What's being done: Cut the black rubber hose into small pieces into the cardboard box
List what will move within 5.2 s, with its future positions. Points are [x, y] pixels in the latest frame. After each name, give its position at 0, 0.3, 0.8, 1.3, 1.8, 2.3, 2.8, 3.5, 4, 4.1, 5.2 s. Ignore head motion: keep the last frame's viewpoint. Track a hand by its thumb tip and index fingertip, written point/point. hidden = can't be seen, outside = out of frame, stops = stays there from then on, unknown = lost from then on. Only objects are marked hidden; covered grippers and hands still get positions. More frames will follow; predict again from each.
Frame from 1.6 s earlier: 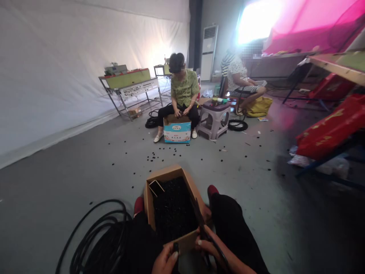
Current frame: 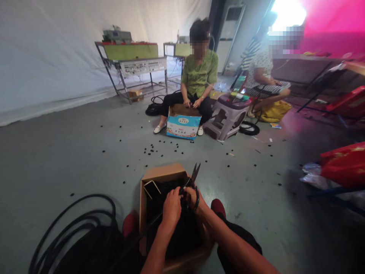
large black scissors: [193, 185] [184, 181] [191, 176] [184, 186] [184, 192] [184, 193] [186, 191] [186, 194] [186, 196] [186, 198] [188, 212]
long coiled black rubber hose: [103, 244] [103, 254] [122, 237] [124, 232] [129, 225] [128, 227] [131, 225] [128, 227] [129, 226] [129, 227] [126, 232]
left hand: [178, 196]/[179, 189] [174, 194]/[175, 186] [177, 195]/[179, 188] [168, 181]/[168, 178] [172, 182]/[171, 179] [173, 185]/[173, 183] [174, 185]/[174, 183] [174, 188]/[174, 183] [175, 189]/[176, 185] [175, 189]/[177, 186] [178, 199]/[179, 199]
right hand: [183, 188]/[186, 187] [177, 187]/[178, 186] [184, 182]/[185, 176] [180, 193]/[180, 187] [179, 201]/[178, 193] [179, 202]/[177, 194] [183, 199]/[179, 196] [181, 198]/[180, 197] [182, 200]/[182, 201] [182, 202]/[183, 203] [184, 214]/[186, 219]

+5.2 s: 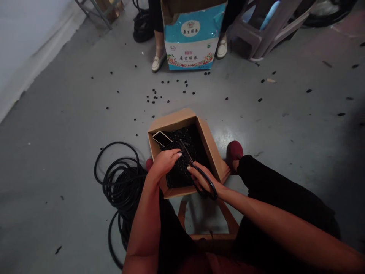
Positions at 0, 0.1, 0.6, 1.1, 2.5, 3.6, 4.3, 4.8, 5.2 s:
large black scissors: [193, 165] [193, 166] [193, 162] [194, 148] [194, 153] stops
long coiled black rubber hose: [124, 190] [124, 190] [123, 191] [115, 196] [119, 194] [119, 196] [119, 197] [118, 190] [116, 189]
left hand: [180, 153]/[183, 152] [180, 153]/[183, 152] [176, 145]/[181, 140] [173, 144]/[175, 133] [178, 144]/[180, 140] [179, 146]/[183, 149] [179, 147]/[179, 158] [182, 148]/[184, 151] [180, 150]/[182, 153]
right hand: [187, 168]/[191, 172] [187, 169]/[192, 172] [188, 160]/[189, 167] [187, 156]/[189, 148] [186, 160]/[188, 147] [195, 159]/[193, 156] [195, 161]/[194, 158] [189, 163]/[192, 155] [190, 160]/[195, 160]

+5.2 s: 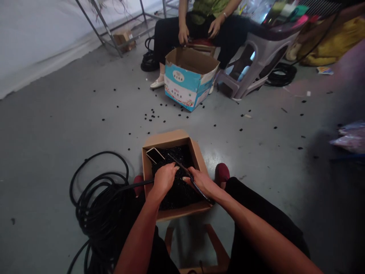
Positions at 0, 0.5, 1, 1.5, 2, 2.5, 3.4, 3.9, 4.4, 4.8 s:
large black scissors: [188, 174] [188, 177] [188, 178] [197, 166] [196, 156] [196, 153] [183, 168] [183, 169] stops
long coiled black rubber hose: [107, 204] [107, 203] [106, 204] [110, 212] [112, 211] [107, 211] [104, 215] [106, 214] [104, 211] [102, 208]
left hand: [176, 167]/[177, 170] [175, 171]/[174, 174] [175, 172]/[174, 175] [180, 168]/[184, 162] [185, 174]/[189, 160] [183, 172]/[183, 164] [163, 158]/[165, 152] [167, 160]/[170, 155] [171, 162]/[174, 157] [171, 162]/[173, 157]
right hand: [184, 178]/[189, 178] [186, 181]/[189, 180] [187, 182]/[190, 182] [191, 171]/[192, 167] [187, 165]/[190, 157] [187, 161]/[190, 154] [177, 175]/[179, 166] [176, 179]/[178, 166] [177, 177]/[179, 166] [178, 174]/[180, 170]

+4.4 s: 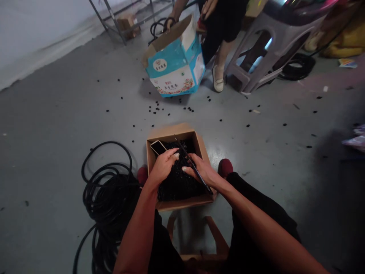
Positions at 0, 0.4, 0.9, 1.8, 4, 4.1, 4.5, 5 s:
large black scissors: [191, 162] [192, 163] [191, 164] [191, 167] hidden [194, 174] [195, 174] [197, 171]
long coiled black rubber hose: [112, 198] [110, 194] [109, 194] [107, 195] [102, 211] [106, 206] [116, 197] [123, 192]
left hand: [177, 154]/[180, 149] [178, 154]/[179, 148] [179, 153]/[181, 157] [180, 157]/[182, 162] [184, 167]/[183, 168] [184, 166]/[183, 168] [185, 166]/[185, 170] [187, 165]/[186, 168]
right hand: [183, 168]/[185, 158] [184, 166]/[186, 162] [185, 168]/[188, 164] [187, 171]/[188, 168] unknown

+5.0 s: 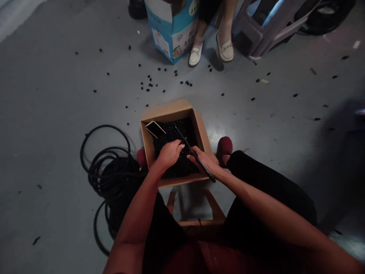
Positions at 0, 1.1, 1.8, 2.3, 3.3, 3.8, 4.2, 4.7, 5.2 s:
large black scissors: [193, 151] [192, 144] [192, 146] [192, 147] [194, 147] [192, 151] [192, 152] [192, 154] [189, 157]
long coiled black rubber hose: [114, 177] [117, 177] [120, 175] [120, 175] [120, 171] [118, 169] stops
left hand: [181, 145]/[181, 149] [178, 139]/[180, 134] [180, 140]/[182, 144] [182, 142]/[183, 148] [182, 142]/[183, 146] [181, 144]/[179, 140] [180, 144]/[179, 143] [182, 148]/[181, 147] [178, 150]/[177, 152]
right hand: [188, 157]/[190, 156] [189, 153]/[189, 145] [187, 158]/[190, 148] [189, 156]/[191, 150] [191, 154]/[194, 149] [188, 156]/[192, 154] [189, 156]/[193, 156] [186, 158]/[190, 158] [186, 162]/[189, 163]

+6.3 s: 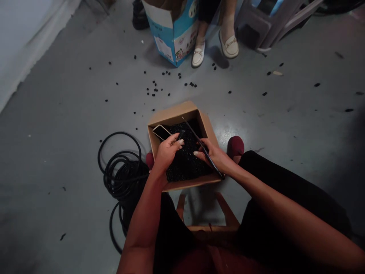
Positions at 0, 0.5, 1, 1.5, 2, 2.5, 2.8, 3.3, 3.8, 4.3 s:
large black scissors: [201, 145] [198, 147] [198, 148] [198, 149] [198, 151] [198, 151] [199, 149] [198, 150] [198, 155] [195, 160]
left hand: [182, 141]/[183, 135] [180, 141]/[181, 134] [183, 142]/[184, 137] [184, 143]/[186, 141] [185, 145]/[188, 145] [186, 144]/[190, 147] [186, 145]/[186, 153] [184, 148]/[183, 146] [184, 150]/[181, 147] [182, 156]/[180, 158]
right hand: [195, 153]/[196, 144] [193, 158]/[194, 147] [193, 160]/[195, 149] [192, 161]/[194, 150] [194, 158]/[195, 152] [196, 157]/[196, 154] [196, 157]/[197, 152] [194, 160]/[197, 153] [194, 160]/[198, 159] [193, 165]/[197, 165]

